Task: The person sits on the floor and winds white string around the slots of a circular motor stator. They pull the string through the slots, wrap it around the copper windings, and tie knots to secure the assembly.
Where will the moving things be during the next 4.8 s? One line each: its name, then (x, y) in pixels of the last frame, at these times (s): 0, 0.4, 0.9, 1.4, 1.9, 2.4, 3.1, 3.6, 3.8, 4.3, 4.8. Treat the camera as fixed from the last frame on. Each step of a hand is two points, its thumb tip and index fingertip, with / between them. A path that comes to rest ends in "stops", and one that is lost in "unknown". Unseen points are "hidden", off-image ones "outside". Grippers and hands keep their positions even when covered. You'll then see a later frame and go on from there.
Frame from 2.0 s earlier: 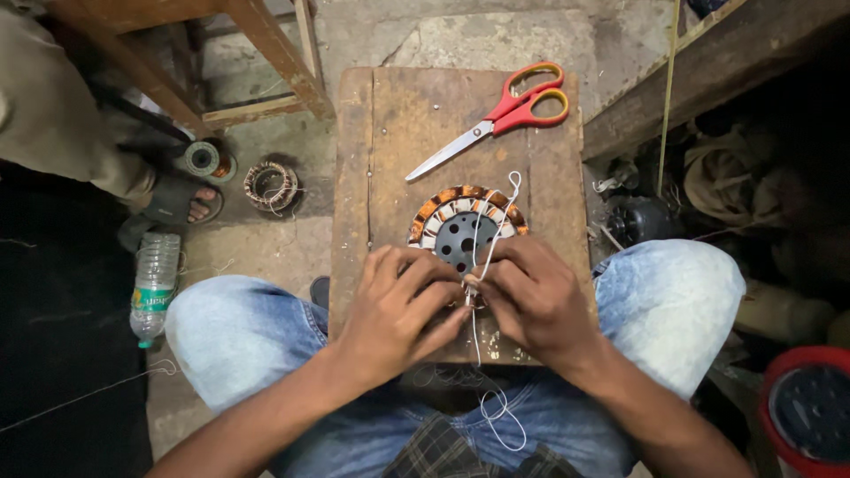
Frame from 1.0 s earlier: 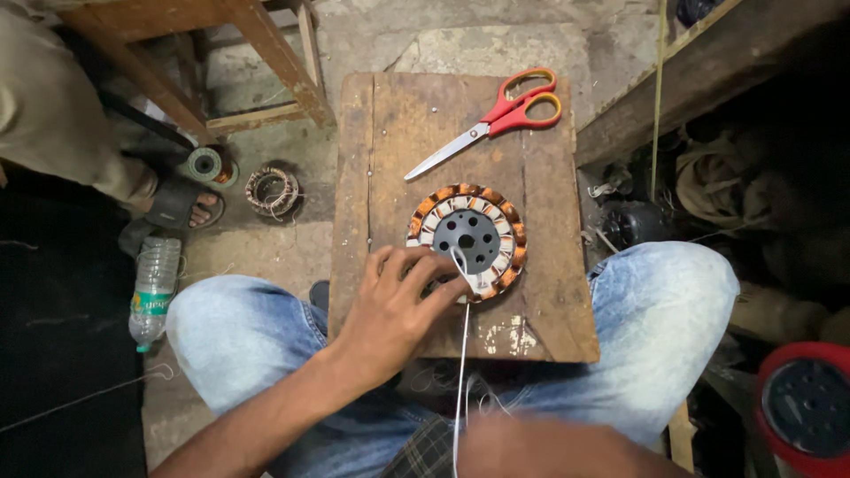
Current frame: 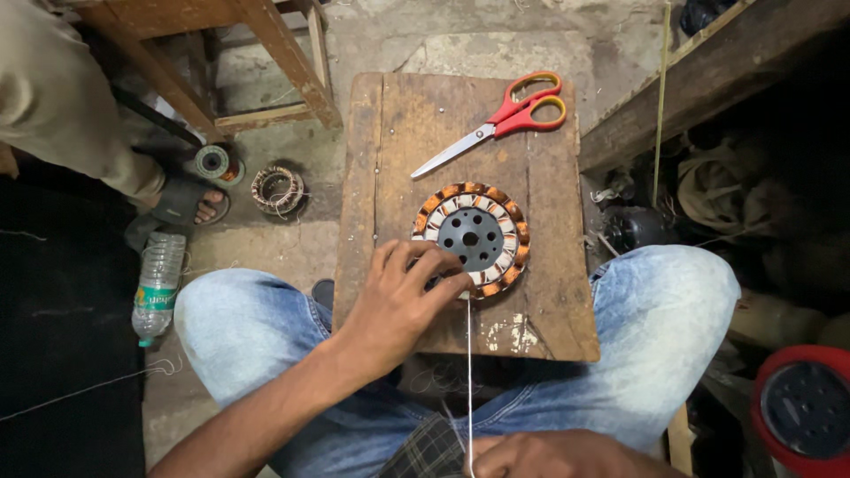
white string: (470, 378) (561, 357) (493, 176) (484, 256) (441, 219) (413, 211) (384, 161) (486, 277) (392, 136) (467, 204) (490, 276)
left hand: (451, 306)/(464, 279) (478, 333)/(494, 311) (475, 119)/(478, 116) (488, 269)/(506, 217) (346, 145)/(344, 126) (302, 197)/(313, 210) (176, 95)/(237, 118) (465, 288)/(482, 276) (149, 74)/(183, 74) (379, 197)/(396, 185) (482, 298)/(491, 259)
right hand: outside (692, 409)/(664, 409) (540, 210)/(527, 213) (507, 269)/(503, 256) (556, 244)/(558, 232) (556, 269)/(559, 263) (584, 211)/(582, 202) (516, 280)/(515, 266) (618, 186)/(619, 178) (560, 229)/(564, 215) (507, 289)/(507, 273)

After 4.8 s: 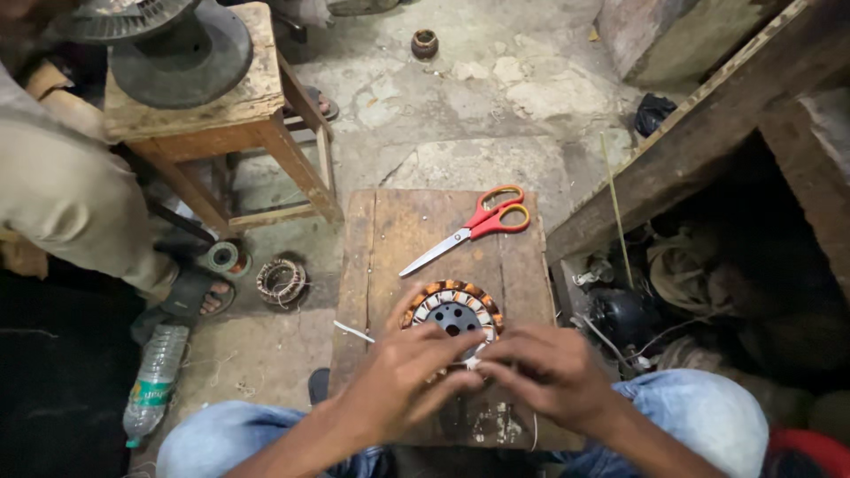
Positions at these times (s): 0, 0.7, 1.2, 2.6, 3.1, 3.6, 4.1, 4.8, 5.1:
white string: (473, 358) (477, 338) (461, 361) (452, 321) (448, 313) (404, 288) (416, 267) (402, 256) (440, 342)
left hand: (466, 380)/(473, 342) (434, 338)/(447, 335) (458, 374)/(461, 336) (408, 333)/(430, 319) (379, 339)/(431, 290) (238, 215)/(254, 216) (328, 256)/(342, 256) (269, 239)/(296, 240) (432, 351)/(431, 301)
right hand: (489, 371)/(487, 356) (519, 344)/(517, 330) (487, 364)/(485, 350) (508, 334)/(512, 319) (478, 340)/(479, 327) (545, 277)/(549, 267) (528, 303)/(528, 289) (546, 281)/(548, 268) (481, 351)/(477, 336)

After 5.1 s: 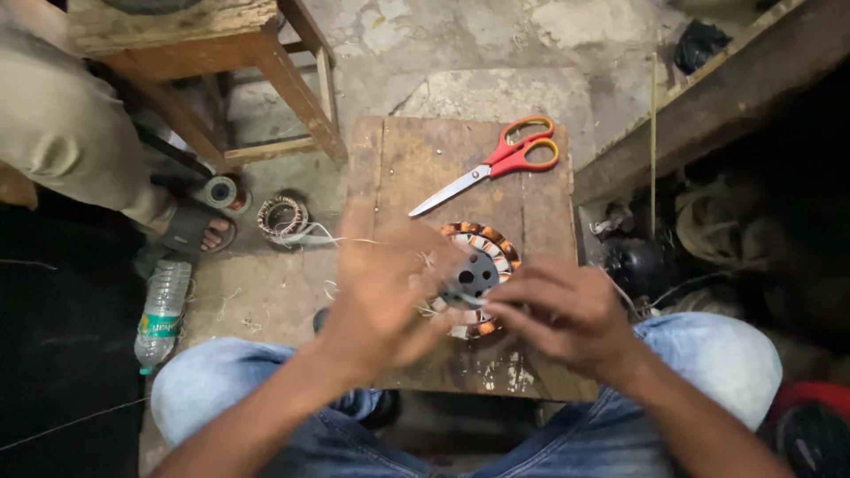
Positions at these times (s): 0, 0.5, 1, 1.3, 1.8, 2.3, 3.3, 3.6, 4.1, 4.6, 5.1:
white string: (458, 296) (401, 220) (409, 189) (430, 246) (421, 231) (390, 224) (407, 242) (407, 241) (544, 215) (451, 243) (451, 239)
left hand: (450, 306)/(451, 252) (366, 211)/(343, 161) (256, 153)/(277, 156) (414, 256)/(403, 217) (368, 225)/(382, 219) (404, 251)/(412, 206) (467, 319)/(479, 296) (451, 308)/(462, 314) (345, 197)/(352, 156) (461, 318)/(458, 303) (456, 326)/(445, 294)
right hand: (501, 306)/(498, 290) (550, 251)/(553, 244) (575, 237)/(579, 224) (514, 293)/(509, 282) (558, 247)/(560, 237) (549, 249)/(550, 232) (560, 275)/(564, 264) (506, 314)/(497, 270) (809, 144)/(796, 152) (500, 320)/(493, 296) (520, 306)/(527, 295)

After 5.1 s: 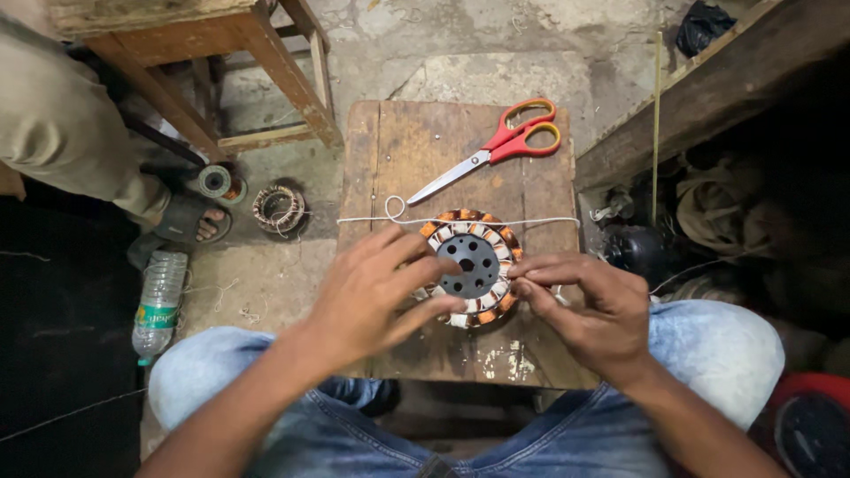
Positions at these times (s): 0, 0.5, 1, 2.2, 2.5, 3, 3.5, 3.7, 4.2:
left hand: (456, 309)/(445, 276) (426, 325)/(457, 310) (428, 323)/(453, 308) (431, 314)/(456, 295) (432, 311)/(453, 295) (465, 320)/(461, 289) (452, 298)/(439, 288) (450, 334)/(458, 295) (429, 323)/(451, 305)
right hand: (522, 289)/(529, 278) (502, 307)/(516, 297) (502, 313)/(514, 302) (497, 293)/(488, 283) (495, 294)/(487, 283) (497, 304)/(503, 293) (523, 308)/(528, 295) (507, 311)/(512, 297) (502, 313)/(509, 301)

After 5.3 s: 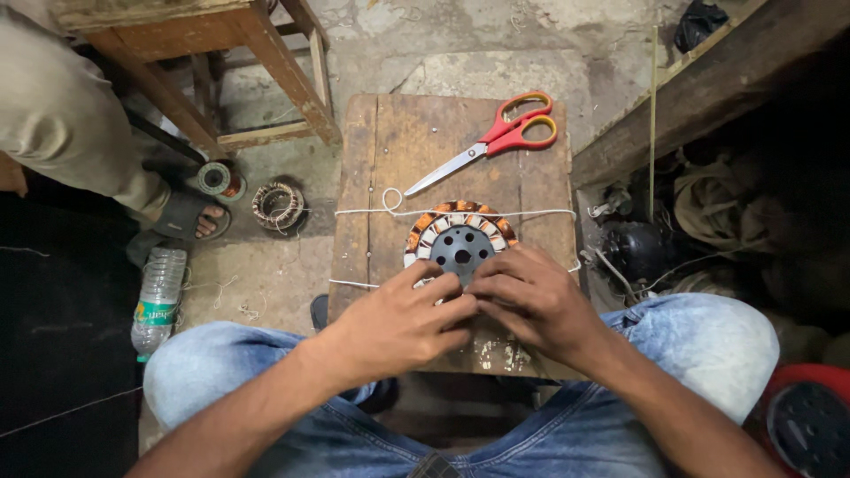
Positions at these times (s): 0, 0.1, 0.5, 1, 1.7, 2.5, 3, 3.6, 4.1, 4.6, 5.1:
white string: (454, 212) (453, 211) (487, 209) (550, 277) (559, 272) (467, 268) (468, 321) (475, 321) (472, 350) (470, 362) (461, 367)
left hand: (445, 347)/(455, 330) (456, 356)/(465, 338) (465, 324)/(468, 290) (458, 259)/(470, 221) (486, 186)/(481, 180) (474, 245)/(467, 245) (468, 261)/(470, 268) (483, 310)/(494, 296) (476, 319)/(488, 304) (476, 310)/(492, 301) (465, 316)/(487, 297)
right hand: (480, 307)/(477, 286) (479, 303)/(474, 280) (477, 342)/(471, 322) (674, 201)/(661, 198) (672, 193)/(662, 187) (506, 329)/(475, 300) (500, 354)/(484, 322) (474, 328)/(489, 310) (484, 384)/(509, 379) (473, 451)/(470, 447) (477, 472)/(493, 460)

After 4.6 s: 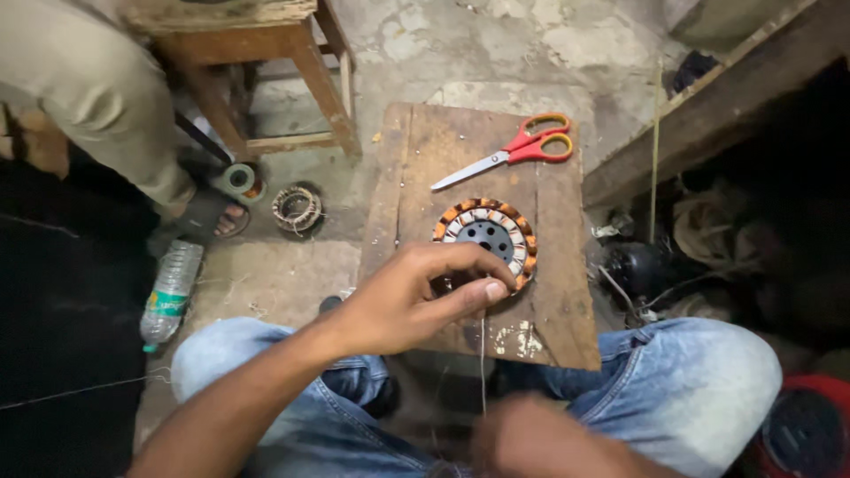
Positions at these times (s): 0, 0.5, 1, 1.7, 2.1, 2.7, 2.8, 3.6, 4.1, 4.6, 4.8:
white string: (483, 352) (475, 355) (475, 331) (472, 334) (476, 309) (474, 361) (476, 344) (482, 357) (487, 372) (470, 354) (489, 373)
left hand: (495, 292)/(509, 288) (488, 292)/(506, 280) (481, 285)/(504, 277) (475, 268)/(494, 257) (440, 302)/(479, 283) (480, 297)/(487, 276) (487, 296)/(497, 277) (485, 282)/(491, 273) (483, 283)/(489, 275) (494, 289)/(502, 282) (493, 291)/(504, 282)
right hand: (481, 447)/(478, 442) (484, 467)/(499, 458) (467, 342)/(481, 322) (483, 357)/(478, 341) (472, 341)/(475, 340) outside/(480, 467) (484, 413)/(501, 396) (499, 432)/(509, 418) (493, 476)/(484, 463) (482, 415)/(472, 401) (494, 424)/(494, 407)

